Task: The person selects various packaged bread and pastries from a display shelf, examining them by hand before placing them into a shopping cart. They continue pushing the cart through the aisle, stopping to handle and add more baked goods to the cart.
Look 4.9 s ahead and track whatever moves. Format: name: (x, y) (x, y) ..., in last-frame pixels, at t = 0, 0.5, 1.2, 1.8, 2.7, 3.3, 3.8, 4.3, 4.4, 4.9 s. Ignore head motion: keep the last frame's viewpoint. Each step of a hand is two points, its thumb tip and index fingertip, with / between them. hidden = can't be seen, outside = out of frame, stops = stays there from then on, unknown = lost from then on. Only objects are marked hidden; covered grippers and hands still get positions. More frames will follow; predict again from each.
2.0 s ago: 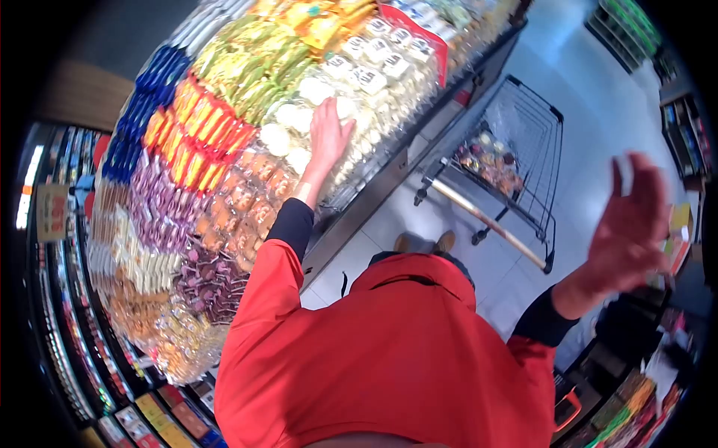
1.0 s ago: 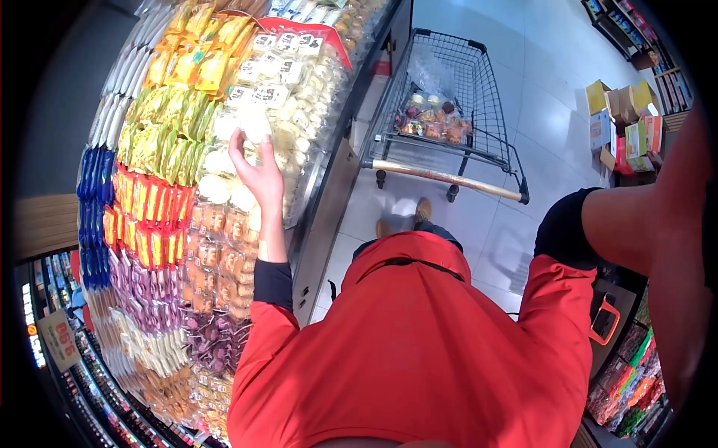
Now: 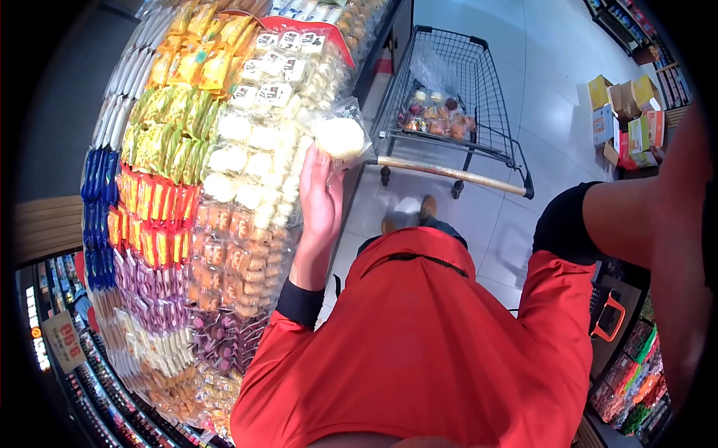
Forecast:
black wire shopping cart: (450, 109) (450, 109) (450, 109) (450, 109) (450, 109) (450, 109) (447, 105) (441, 96) (442, 93) (453, 100)
round white bun in clear wrapper: (340, 136) (353, 146) (368, 169) (360, 178) (423, 181) (481, 120) (441, 109) (434, 105) stops
left hand: (321, 155)/(332, 130) (330, 168)/(345, 142) (367, 193)/(345, 156) (340, 209)/(317, 178) (412, 197)/(406, 169) (478, 156)/(469, 146) (475, 174)/(472, 177) (477, 175)/(474, 177) (478, 170)/(474, 173) (487, 163)/(484, 166)

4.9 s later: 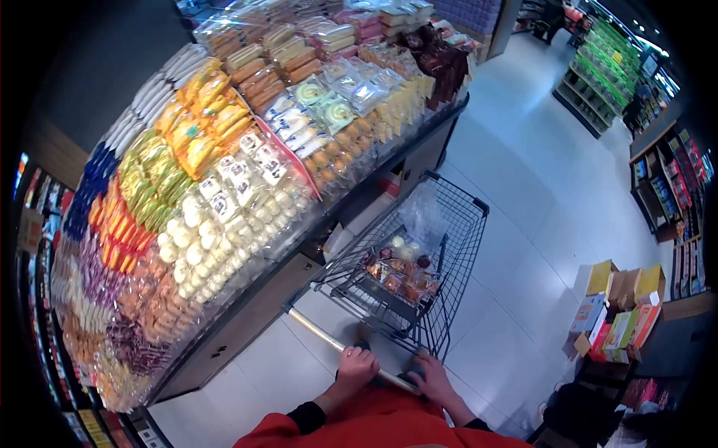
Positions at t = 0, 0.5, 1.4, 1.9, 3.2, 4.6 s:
black wire shopping cart: (404, 272) (424, 301) (417, 318) (427, 319) (435, 318) (410, 290)
left hand: (376, 360)/(371, 362) (404, 381)/(400, 383) (422, 396)/(413, 394) (432, 394)/(417, 387) (445, 383)/(423, 371) (214, 250)/(202, 241)
right hand: (411, 375)/(418, 361) (435, 406)/(436, 394) (448, 405)/(449, 395) (452, 408)/(455, 397) (457, 391)/(463, 381) (430, 387)/(438, 381)

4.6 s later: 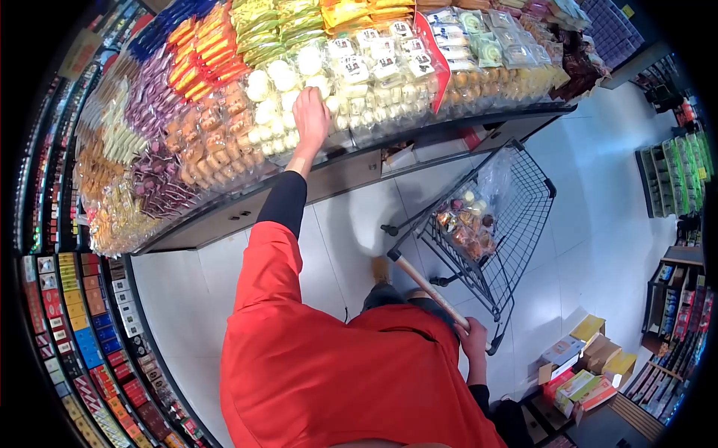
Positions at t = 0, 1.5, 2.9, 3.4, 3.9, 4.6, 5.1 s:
black wire shopping cart: (477, 230) (527, 255) (492, 242) (500, 241) (511, 241) (514, 229) (520, 256)
round white bun in clear wrapper: (317, 87) (457, 230) (548, 269) (542, 275) (434, 262) (467, 218) (467, 218)
left hand: (325, 104)/(318, 89) (447, 261)/(469, 259) (407, 279)/(424, 268) (412, 281)/(428, 268) (451, 267)/(457, 251) (437, 288)/(431, 288) (443, 287)/(431, 286)
right hand: (455, 325)/(463, 323) (479, 270)/(483, 253) (584, 362)/(605, 340) (554, 333)/(579, 324) (460, 279)/(463, 269) (471, 220)/(481, 224) (496, 292)/(501, 288)

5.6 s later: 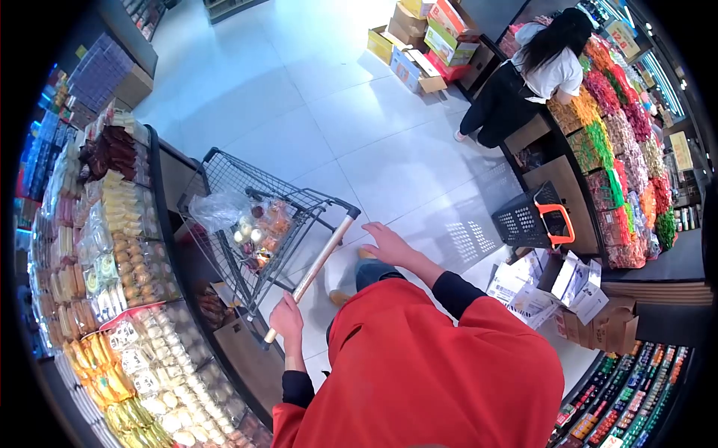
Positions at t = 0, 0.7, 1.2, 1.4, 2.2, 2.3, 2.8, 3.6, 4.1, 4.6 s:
black wire shopping cart: (264, 233) (264, 204) (251, 223) (255, 231) (256, 200) (251, 191) (264, 168) (250, 140) (232, 133) (232, 126)
left hand: (286, 292)/(291, 304) (295, 291)/(301, 305) (295, 291)/(299, 296) (295, 287)/(298, 290) (309, 252)/(300, 265) (313, 235)/(301, 252) (319, 188)/(314, 199) (327, 152)/(324, 164) (316, 97)/(320, 105) (298, 74)/(303, 79)
right hand: (363, 245)/(363, 227) (357, 205)/(366, 202) (357, 198)/(358, 191) (350, 186)/(354, 177) (323, 157)/(330, 151) (323, 154)/(330, 147) (316, 127)/(324, 127) (304, 101)/(310, 100) (244, 85)/(250, 88) (214, 104)/(217, 107)

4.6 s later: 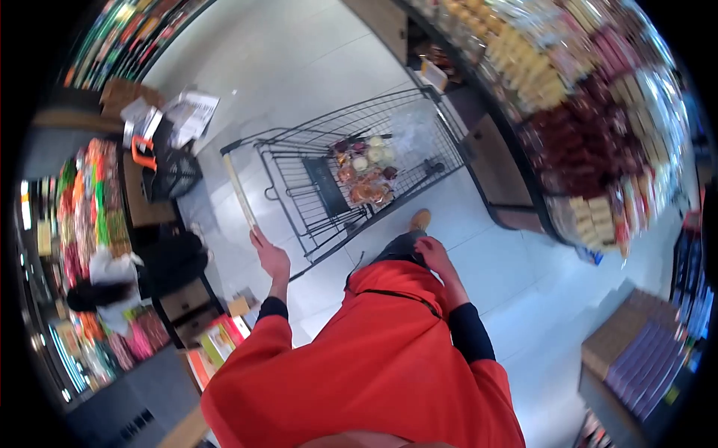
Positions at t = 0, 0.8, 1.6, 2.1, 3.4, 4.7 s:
black wire shopping cart: (353, 177) (362, 172) (386, 177) (385, 173) (385, 185) (384, 177)
left hand: (270, 246)/(252, 225) (303, 276)/(277, 258) (330, 284)/(306, 268) (328, 283)/(310, 269) (358, 285)/(342, 269) (404, 253)/(400, 244)
right hand: (416, 241)/(415, 239) (450, 216)/(447, 215) (448, 221)/(447, 220) (449, 230)/(448, 229) (456, 217)/(454, 210) (484, 4)/outside

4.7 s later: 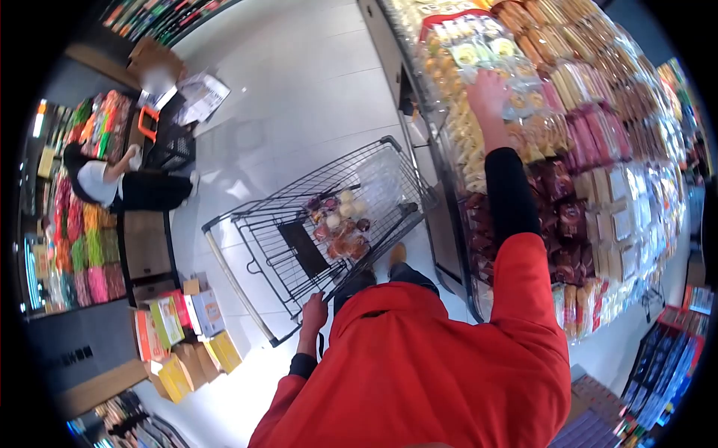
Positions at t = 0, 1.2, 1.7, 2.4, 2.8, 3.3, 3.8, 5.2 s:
black wire shopping cart: (331, 230) (311, 229) stops
golden pastry in frosted packet: (491, 92) (298, 217) (270, 231) (291, 233) (303, 234) (317, 231) (316, 234) (333, 239)
left hand: (322, 303)/(323, 293) (285, 245)/(272, 215) (262, 248)/(255, 232) (281, 255)/(263, 240) (294, 249)/(290, 243) (296, 236)/(301, 243) (305, 248)/(293, 230) (315, 249)/(308, 234)
right hand: (466, 87)/(479, 73) (332, 241)/(317, 240) (302, 247)/(288, 207) (312, 237)/(311, 215) (326, 235)/(326, 232) (341, 236)/(333, 230) (336, 247)/(341, 232) (353, 255)/(357, 238)

